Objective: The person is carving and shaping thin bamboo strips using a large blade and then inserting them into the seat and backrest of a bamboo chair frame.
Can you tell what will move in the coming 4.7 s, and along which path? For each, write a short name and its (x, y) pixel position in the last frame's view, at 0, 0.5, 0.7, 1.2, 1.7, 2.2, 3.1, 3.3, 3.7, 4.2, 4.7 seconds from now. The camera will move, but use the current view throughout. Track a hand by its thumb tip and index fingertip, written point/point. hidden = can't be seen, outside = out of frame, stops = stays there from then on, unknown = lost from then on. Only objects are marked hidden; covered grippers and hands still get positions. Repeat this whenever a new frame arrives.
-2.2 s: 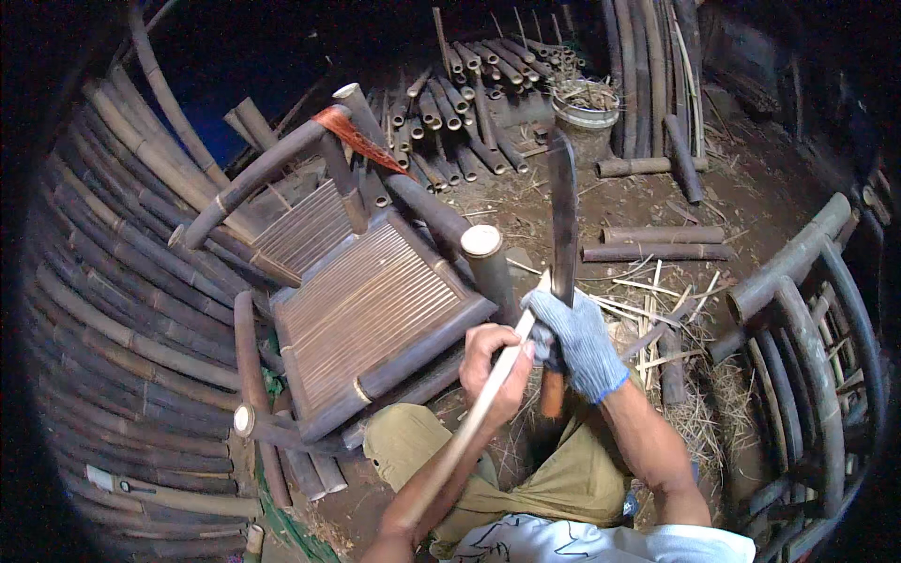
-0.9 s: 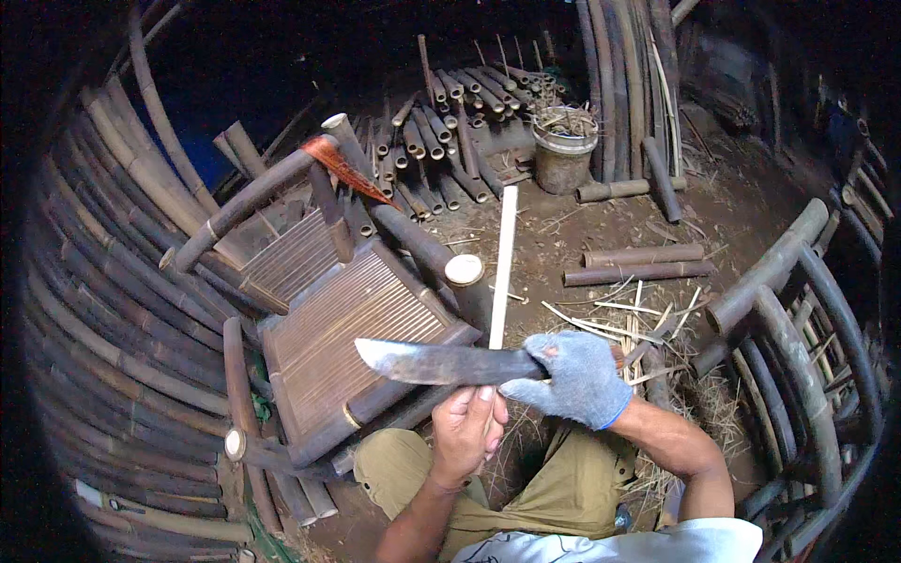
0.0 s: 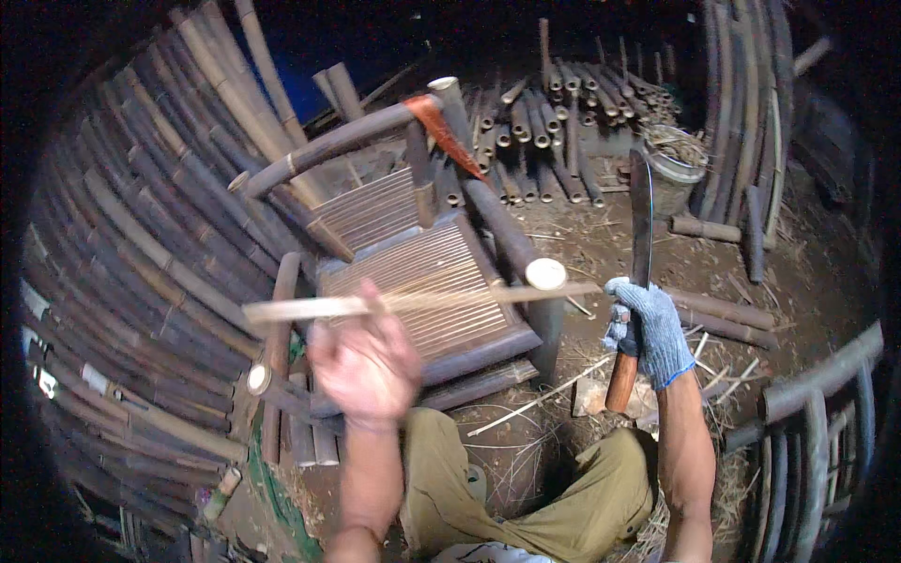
machete with wooden handle: (638, 267) (550, 237) (559, 235) (563, 234) (506, 201) (423, 215) (414, 196) (420, 198) (521, 230) (428, 206) (395, 165)
thin pale bamboo strip: (422, 300) (371, 154) (377, 165) (354, 179) (360, 182) (357, 179) (350, 173) (353, 173) (352, 175) (352, 171) (344, 175)
left hand: (318, 324)/(371, 294) (378, 173)/(378, 155) (421, 165)/(413, 165) (403, 171)/(389, 183) (396, 175)/(392, 180) (393, 172)/(388, 177) (387, 165)/(378, 168) (389, 162)/(381, 166) (393, 155)/(386, 165) (363, 195)/(340, 172) (346, 221)/(327, 193)
right hand: (618, 283)/(617, 290) (531, 231)/(541, 224) (536, 240)/(550, 225) (541, 246)/(556, 230) (475, 218)/(500, 191) (419, 224)/(435, 196) (412, 208)/(427, 176) (420, 207)/(433, 178) (504, 250)/(526, 220) (441, 240)/(433, 197) (409, 186)/(403, 167)

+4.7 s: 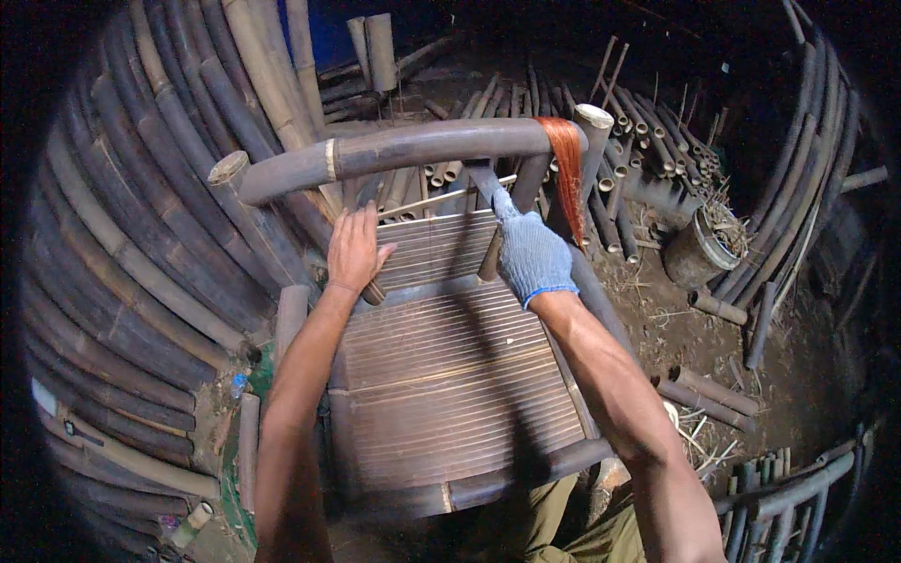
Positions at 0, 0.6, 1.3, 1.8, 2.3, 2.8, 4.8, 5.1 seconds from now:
machete with wooden handle: (500, 204) (491, 217) (557, 367) (550, 388) stops
thin pale bamboo strip: (429, 201) (413, 217) (425, 215) stops
left hand: (394, 250)/(374, 204) (394, 249)/(377, 212) (412, 247)/(430, 225) (460, 287)/(468, 284) (407, 206)/(412, 194) (419, 195)/(417, 185) (422, 191)/(416, 208) (424, 221)/(421, 206)
right hand: (517, 244)/(509, 210) (510, 263)/(502, 218) (568, 396)/(563, 365) (503, 356)/(543, 304) (520, 211)/(520, 212) (428, 188)/(433, 192) (526, 223)/(514, 210) (490, 190)/(492, 194)

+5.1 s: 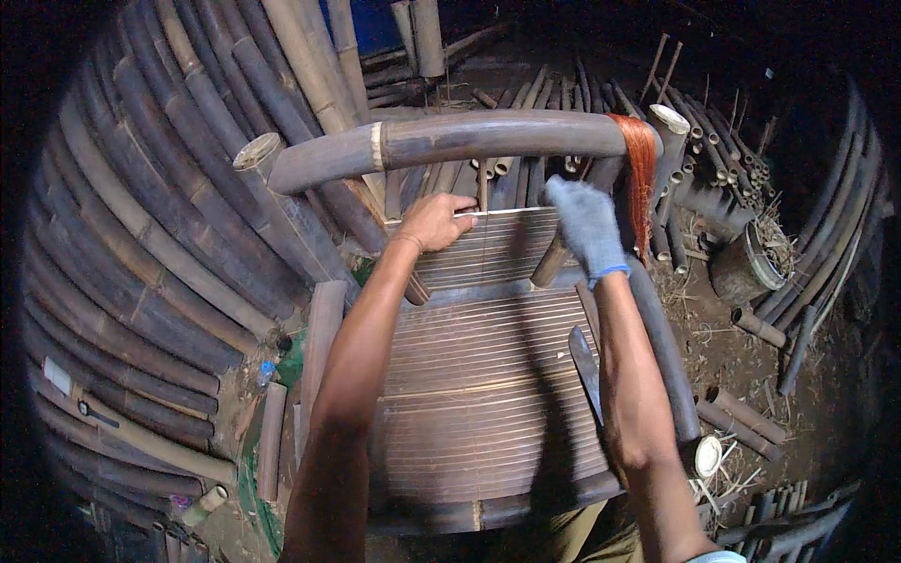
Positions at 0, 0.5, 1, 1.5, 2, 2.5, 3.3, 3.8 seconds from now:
thin pale bamboo strip: (476, 214) (475, 214) (526, 241) stops
wide dark-skinned bamboo strip: hidden hidden hidden (698, 507) (715, 493) (714, 501) (677, 519) (720, 489)
left hand: (473, 221)/(469, 204) (466, 223)/(459, 205) (479, 222)/(475, 211) (676, 362)/(663, 357) unknown
right hand: (549, 193)/(550, 197) (504, 254)/(509, 263) (553, 553)/(556, 529) (674, 560)/(676, 561) (680, 501)/(686, 504) (688, 513)/(689, 514) (637, 520)/(653, 517) (672, 535)/(684, 530)

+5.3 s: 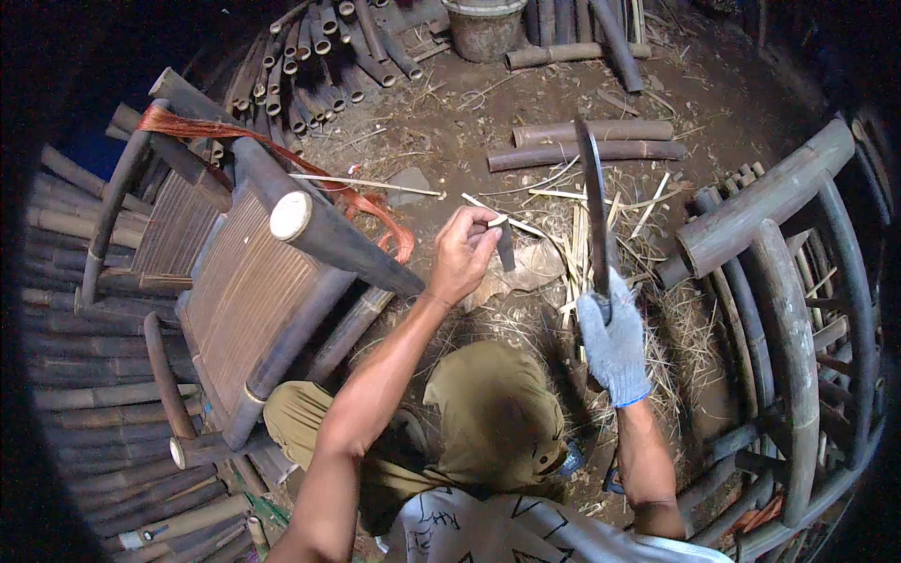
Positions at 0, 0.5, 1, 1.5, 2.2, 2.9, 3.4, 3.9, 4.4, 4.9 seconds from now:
machete with wooden handle: (600, 260) (541, 275) (534, 273) (539, 261) (541, 250) (500, 256) (560, 276) (552, 285) (562, 327) (617, 318)
wide dark-skinned bamboo strip: (504, 245) (523, 251) (523, 251) (522, 248) (521, 243) (486, 238) (522, 255) (531, 257) (445, 240) (449, 333)
left hand: (497, 233)/(492, 217) (517, 256)/(515, 243) (515, 256)/(515, 242) (581, 216)/(554, 206) (597, 213)/(568, 197) (512, 198)/(497, 201) (593, 226)/(583, 217) (615, 244)/(604, 240) (429, 242)/(411, 223) (485, 356)/(484, 359)
right hand: (584, 300)/(598, 270) (536, 297)/(542, 279) (531, 300)/(539, 282) (534, 281)/(544, 281) (541, 271)/(550, 270) (514, 272)/(521, 274) (552, 280)/(561, 283) (555, 309)/(566, 304) (557, 345)/(557, 341) (613, 337)/(622, 316)

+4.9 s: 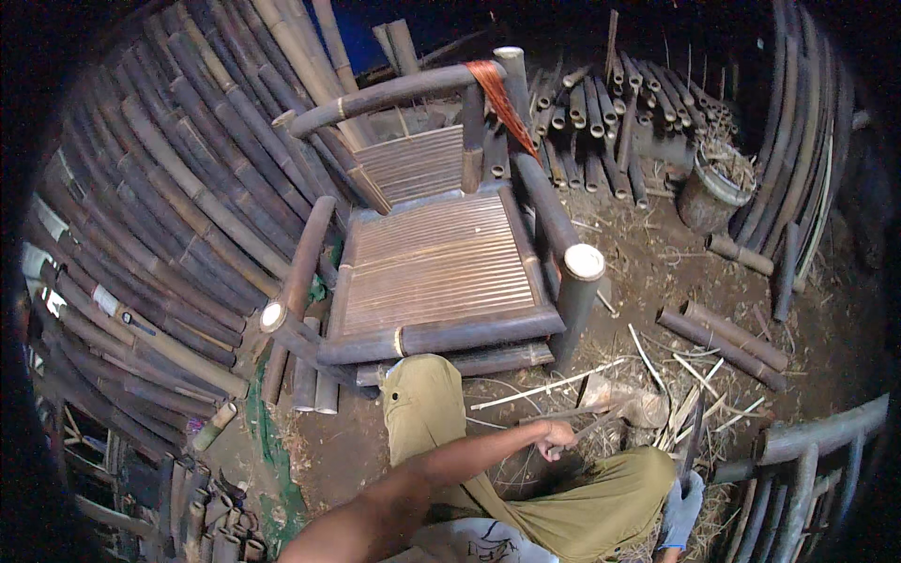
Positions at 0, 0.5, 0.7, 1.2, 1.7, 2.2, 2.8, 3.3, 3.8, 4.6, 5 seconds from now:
machete with wooden handle: (687, 472) (680, 329) (630, 352) (660, 319) (616, 352) (661, 331) (713, 303) (609, 326) (641, 319) (772, 312) (747, 333)
wide dark-skinned bamboo strip: (570, 414) (690, 287) (674, 289) (649, 333) (658, 274) (653, 381) (602, 373) (635, 280) (641, 289) (619, 356) (695, 356)
left hand: (572, 448)/(569, 450) (630, 364)/(629, 376) (614, 370)/(612, 374) (568, 414)/(581, 391) (595, 353)/(589, 385) (556, 453)/(576, 434) (586, 367)/(599, 330) (581, 361)/(590, 342) (584, 360)/(602, 344) (549, 418)/(565, 397) (646, 367)/(657, 340)
right hand: (674, 484)/(688, 473) (677, 367)/(701, 366) (631, 379)/(661, 379) (667, 357)/(690, 362) (611, 386)/(642, 384) (762, 295)/(754, 313) (683, 296)/(673, 312) (608, 358)/(644, 359) (644, 351)/(666, 354) (773, 292)/(755, 304) (720, 326)/(713, 342)

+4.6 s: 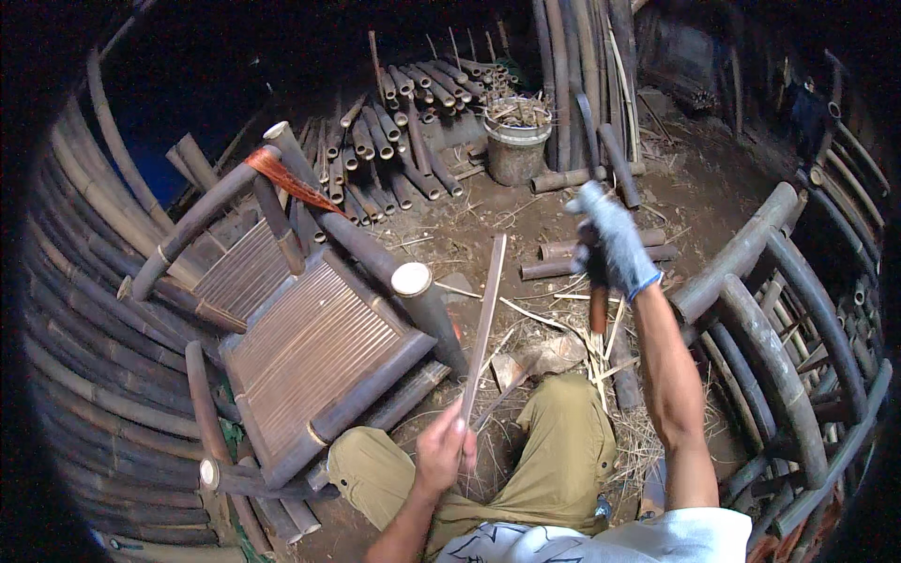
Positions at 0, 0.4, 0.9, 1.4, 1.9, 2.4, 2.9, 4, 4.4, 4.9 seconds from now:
machete with wooden handle: (595, 211) (579, 244) (591, 324) (590, 346) (575, 348) (576, 348) (572, 341) (537, 344) (524, 349) (549, 357)
wide dark-skinned bamboo strip: (483, 335) (544, 293) (562, 319) (554, 335) (562, 341) (566, 338) hidden (545, 334) (544, 335) (553, 329)
left hand: (460, 420)/(464, 396) (512, 328)/(507, 301) (563, 302)/(559, 286) (555, 339)/(552, 323) (560, 346)/(559, 332) (568, 343)/(564, 328) (613, 290)/(606, 290) (526, 328)/(530, 344) stops
right hand: (584, 196)/(577, 216) (549, 256)/(554, 271) (576, 332)/(578, 334) (591, 381)/(593, 376) (582, 382)/(583, 377) (582, 379)/(581, 375) (578, 367)/(579, 368) (550, 367)/(556, 372) (545, 367)/(551, 375) (549, 373)/(557, 380)

